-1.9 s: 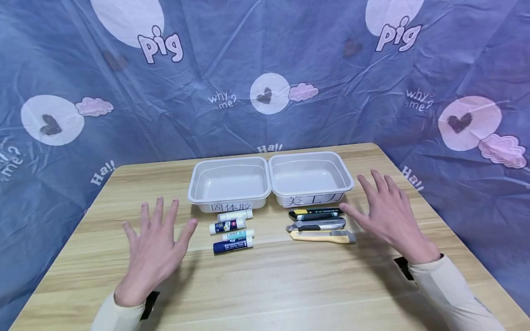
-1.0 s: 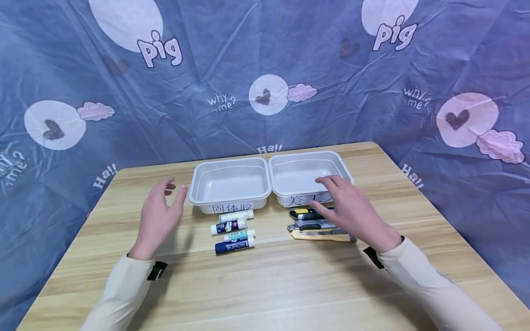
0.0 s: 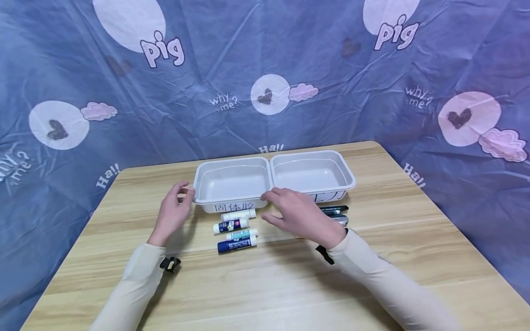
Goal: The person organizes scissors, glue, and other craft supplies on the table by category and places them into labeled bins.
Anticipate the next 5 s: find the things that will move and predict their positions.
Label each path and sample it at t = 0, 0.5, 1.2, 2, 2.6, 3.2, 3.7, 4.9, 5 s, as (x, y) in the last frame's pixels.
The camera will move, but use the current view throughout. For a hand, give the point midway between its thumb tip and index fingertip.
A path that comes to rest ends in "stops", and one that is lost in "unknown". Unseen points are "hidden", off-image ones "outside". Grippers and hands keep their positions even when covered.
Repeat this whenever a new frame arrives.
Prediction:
dark blue glue stick: (237, 245) (237, 245) (237, 245) (235, 244) (236, 243) (236, 240) (237, 228) (246, 199) (247, 197)
right hand: (266, 210) (257, 229) (257, 240) (255, 246) (253, 243) (254, 239) (256, 228) (265, 201) (266, 200)

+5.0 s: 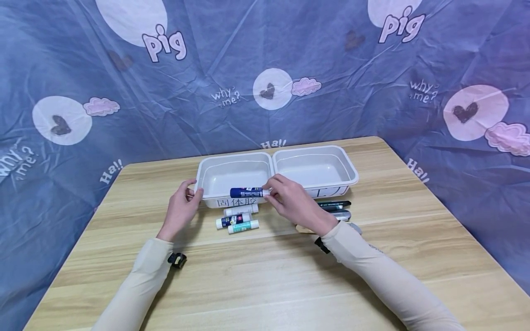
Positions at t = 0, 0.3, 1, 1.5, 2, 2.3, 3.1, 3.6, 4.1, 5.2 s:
dark blue glue stick: (250, 192) (253, 190) (257, 187) (256, 185) (236, 188) stops
right hand: (268, 196) (270, 194) (273, 191) (272, 189) (271, 189) (270, 192) (259, 214) (256, 222) (259, 230) (261, 233)

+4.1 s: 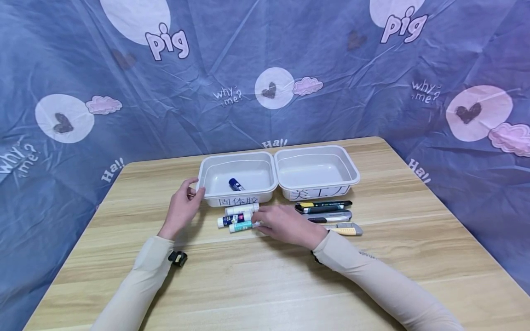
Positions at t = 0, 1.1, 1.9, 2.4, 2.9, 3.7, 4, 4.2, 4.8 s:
teal and white glue stick: (244, 226) (246, 227) (250, 231) (250, 229) (249, 223) (252, 204) (254, 198) (256, 195) (259, 189)
right hand: (260, 229) (263, 232) (264, 233) (263, 231) (262, 225) (265, 207) (268, 202) (269, 199) (274, 193)

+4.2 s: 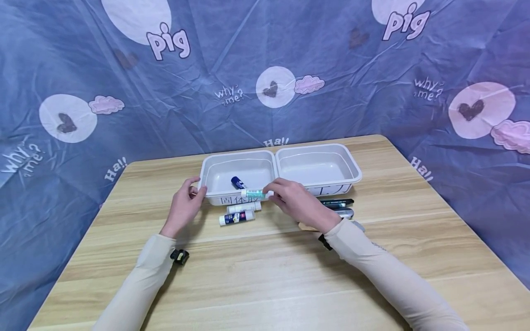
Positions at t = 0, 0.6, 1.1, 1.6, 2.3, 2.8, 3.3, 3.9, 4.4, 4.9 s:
teal and white glue stick: (258, 194) (260, 187) (262, 186) (263, 185) (263, 184) (263, 184) (254, 186) stops
right hand: (271, 198) (275, 192) (277, 190) (278, 190) (277, 190) (276, 190) (274, 193) (258, 216) (245, 226) (247, 229)

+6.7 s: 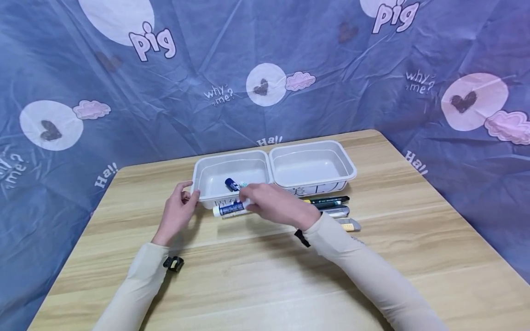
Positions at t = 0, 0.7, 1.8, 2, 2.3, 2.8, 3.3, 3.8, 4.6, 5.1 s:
white glue stick with navy label: (232, 208) (255, 176) (253, 180) (253, 181) (253, 182) (254, 184) (257, 185) hidden hidden hidden
right hand: (249, 208) (269, 176) (267, 179) (267, 180) (267, 181) (266, 182) (267, 181) (267, 180) (255, 187) (249, 198)

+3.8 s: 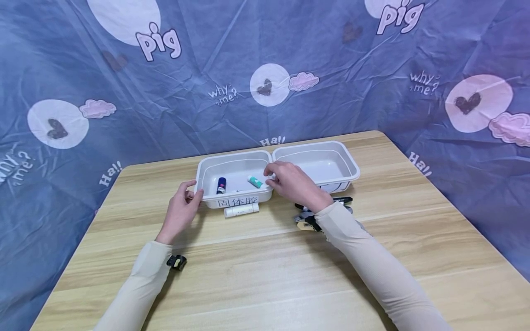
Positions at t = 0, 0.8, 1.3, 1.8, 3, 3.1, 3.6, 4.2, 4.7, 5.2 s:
right hand: (270, 180) (258, 186) (252, 198) (248, 208) (251, 215) (251, 215) (251, 218) stops

